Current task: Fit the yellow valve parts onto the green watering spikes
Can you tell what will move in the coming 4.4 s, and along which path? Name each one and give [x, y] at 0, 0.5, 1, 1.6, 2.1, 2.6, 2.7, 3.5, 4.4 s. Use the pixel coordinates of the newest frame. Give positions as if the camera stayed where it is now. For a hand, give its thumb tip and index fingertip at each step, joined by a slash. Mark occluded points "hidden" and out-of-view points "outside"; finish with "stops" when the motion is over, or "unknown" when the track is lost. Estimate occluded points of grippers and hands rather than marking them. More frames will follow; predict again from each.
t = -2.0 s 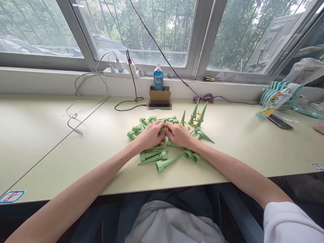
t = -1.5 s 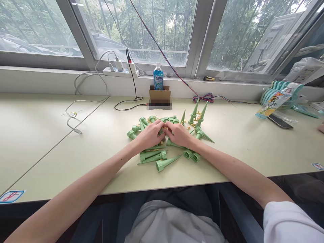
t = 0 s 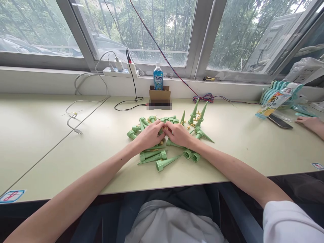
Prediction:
right hand: [165, 130]/[165, 131] [164, 130]/[165, 132] [163, 129]/[166, 134] [162, 130]/[168, 136] [162, 131]/[167, 135] [163, 131]/[166, 135] [163, 131]/[167, 136] [163, 131]/[166, 135] [163, 130]/[170, 136]

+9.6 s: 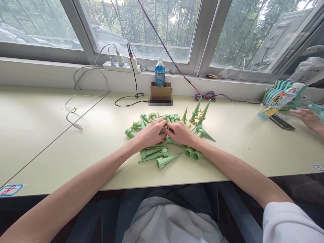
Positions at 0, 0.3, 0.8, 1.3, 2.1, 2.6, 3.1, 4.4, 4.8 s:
left hand: [163, 133]/[164, 132] [163, 133]/[164, 132] [163, 133]/[164, 132] [163, 133]/[164, 132] [163, 133]/[167, 130] [163, 133]/[168, 129] stops

